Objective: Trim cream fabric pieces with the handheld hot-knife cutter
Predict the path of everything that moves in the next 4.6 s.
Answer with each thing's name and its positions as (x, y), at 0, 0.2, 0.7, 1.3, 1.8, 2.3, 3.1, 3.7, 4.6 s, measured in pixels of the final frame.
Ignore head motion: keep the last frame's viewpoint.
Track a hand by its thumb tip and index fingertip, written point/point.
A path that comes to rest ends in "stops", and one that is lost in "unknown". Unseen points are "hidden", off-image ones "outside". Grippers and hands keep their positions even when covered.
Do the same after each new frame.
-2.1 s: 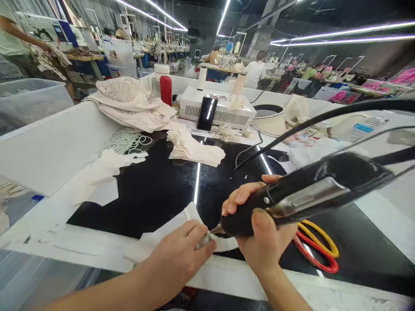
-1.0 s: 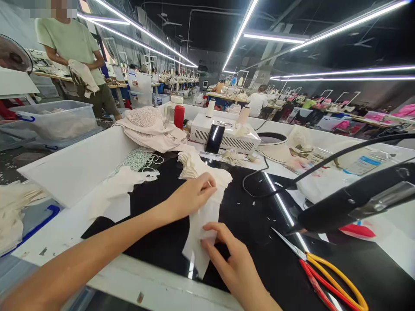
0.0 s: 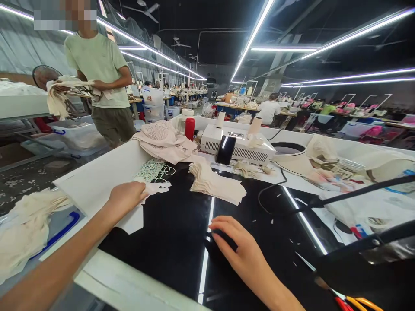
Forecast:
cream fabric piece: (133, 200) (130, 206) (134, 206) (207, 229) (205, 231) (216, 243) (213, 229) (212, 239) (211, 240)
left hand: (155, 186)/(140, 194) (148, 189)/(141, 198) (155, 190)/(151, 197) (202, 223)/(206, 223) (220, 218)/(216, 220) (233, 225)/(225, 227) (230, 207)/(222, 216) (230, 286)/(235, 260) (230, 289)/(239, 269)
right hand: (216, 233)/(208, 228) (215, 249)/(206, 248) (214, 262)/(205, 262) (232, 237)/(228, 233) (234, 233)/(235, 220) (227, 240)/(228, 250) (224, 247)/(229, 258) (263, 241)/(235, 221) (348, 262)/outside

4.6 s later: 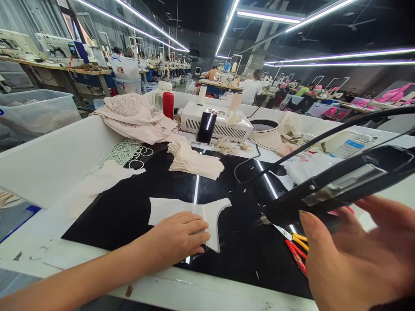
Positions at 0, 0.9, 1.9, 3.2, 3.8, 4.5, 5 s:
black handheld hot-knife cutter: (340, 187) (334, 225) (321, 227) (320, 228) (321, 226) (324, 226) (322, 224)
left hand: (202, 252)/(210, 235) (211, 250)/(210, 249) (217, 248)/(215, 246) (206, 252)/(217, 249) (204, 252)/(217, 252) (206, 253)/(219, 252) (207, 254)/(219, 249)
right hand: (299, 215)/(407, 198) (286, 235)/(297, 197) (270, 237)/(289, 201) (271, 237)/(289, 203) (274, 235)/(289, 202) (265, 229)/(286, 201) (264, 227)/(285, 200)

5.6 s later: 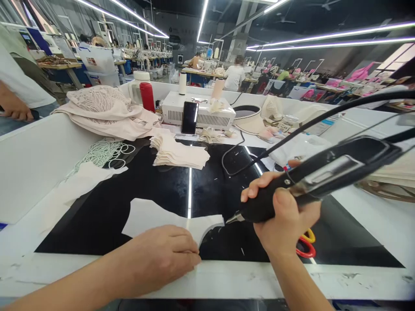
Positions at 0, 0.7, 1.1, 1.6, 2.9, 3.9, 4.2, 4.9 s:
black handheld hot-knife cutter: (314, 180) (292, 176) (291, 174) (292, 174) (300, 181) (301, 184) (299, 185) (288, 178)
left hand: (188, 265)/(200, 262) (214, 220)/(216, 225) (216, 216)/(216, 216) (219, 219)/(217, 218) (217, 221)/(214, 219) (197, 227)/(205, 224) (197, 226)/(206, 225) (201, 232)/(209, 228)
right hand: (273, 185)/(291, 165) (253, 185)/(269, 172) (252, 184)/(268, 175) (252, 183)/(266, 175) (257, 190)/(275, 170) (259, 194)/(278, 170) (261, 193)/(277, 170) (250, 186)/(265, 166)

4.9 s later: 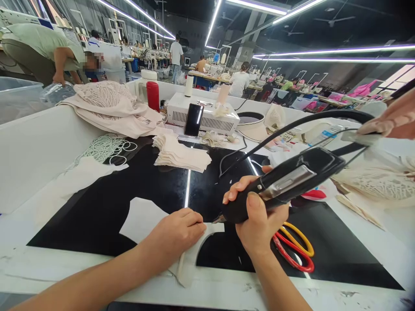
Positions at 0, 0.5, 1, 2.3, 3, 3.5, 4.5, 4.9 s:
black handheld hot-knife cutter: (283, 184) (285, 183) (289, 188) (296, 194) (298, 199) (292, 185) (268, 177) (265, 173)
cream fabric piece: (159, 224) (158, 222) (159, 218) (167, 208) (172, 208) (174, 215) stops
left hand: (195, 232)/(204, 229) (194, 231)/(201, 227) (194, 226)/(202, 223) (180, 222)/(191, 220) (207, 275)/(211, 224) (209, 297)/(214, 233) (207, 297)/(213, 237) (204, 299)/(212, 238)
right hand: (246, 190)/(262, 172) (250, 188)/(266, 169) (249, 193)/(265, 174) (250, 201)/(270, 179) (253, 206)/(271, 182) (248, 194)/(267, 175) (233, 183)/(249, 171) (231, 180)/(246, 168)

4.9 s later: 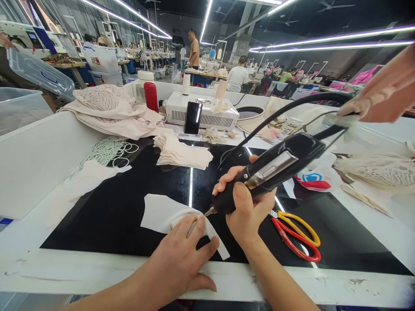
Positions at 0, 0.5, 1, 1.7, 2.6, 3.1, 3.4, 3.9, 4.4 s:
black handheld hot-knife cutter: (269, 173) (268, 171) (335, 198) (327, 199) (330, 198) (329, 197) (329, 197) (330, 196) (325, 194)
cream fabric piece: (176, 216) (181, 216) (194, 226) (192, 230) (192, 227) (190, 225) (189, 225) (190, 228) (194, 231)
left hand: (212, 301)/(217, 239) (190, 239)/(202, 226) (201, 244)/(198, 234) (217, 251)/(228, 242) (218, 253)/(226, 239) (216, 249)/(224, 231) (214, 249)/(222, 231) (212, 257)/(221, 238) (221, 264)/(227, 239)
right hand: (233, 181)/(248, 168) (235, 181)/(248, 171) (285, 209)/(294, 177) (275, 209)/(293, 181) (275, 211)/(291, 181) (273, 209)/(291, 181) (274, 211)/(291, 182) (278, 207)/(293, 181) (273, 205)/(289, 179)

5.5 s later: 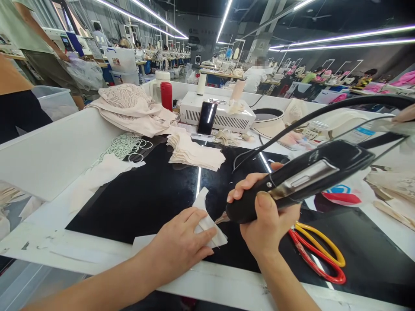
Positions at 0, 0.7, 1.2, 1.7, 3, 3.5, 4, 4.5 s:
black handheld hot-knife cutter: (297, 181) (276, 172) (272, 177) (268, 181) (278, 179) (266, 170) (257, 164) (257, 157)
cream fabric piece: (198, 225) (198, 226) (195, 236) (190, 246) (198, 241) stops
left hand: (210, 253)/(217, 230) (215, 264)/(214, 225) unknown
right hand: (253, 188)/(271, 167) (243, 180)/(263, 164) unknown

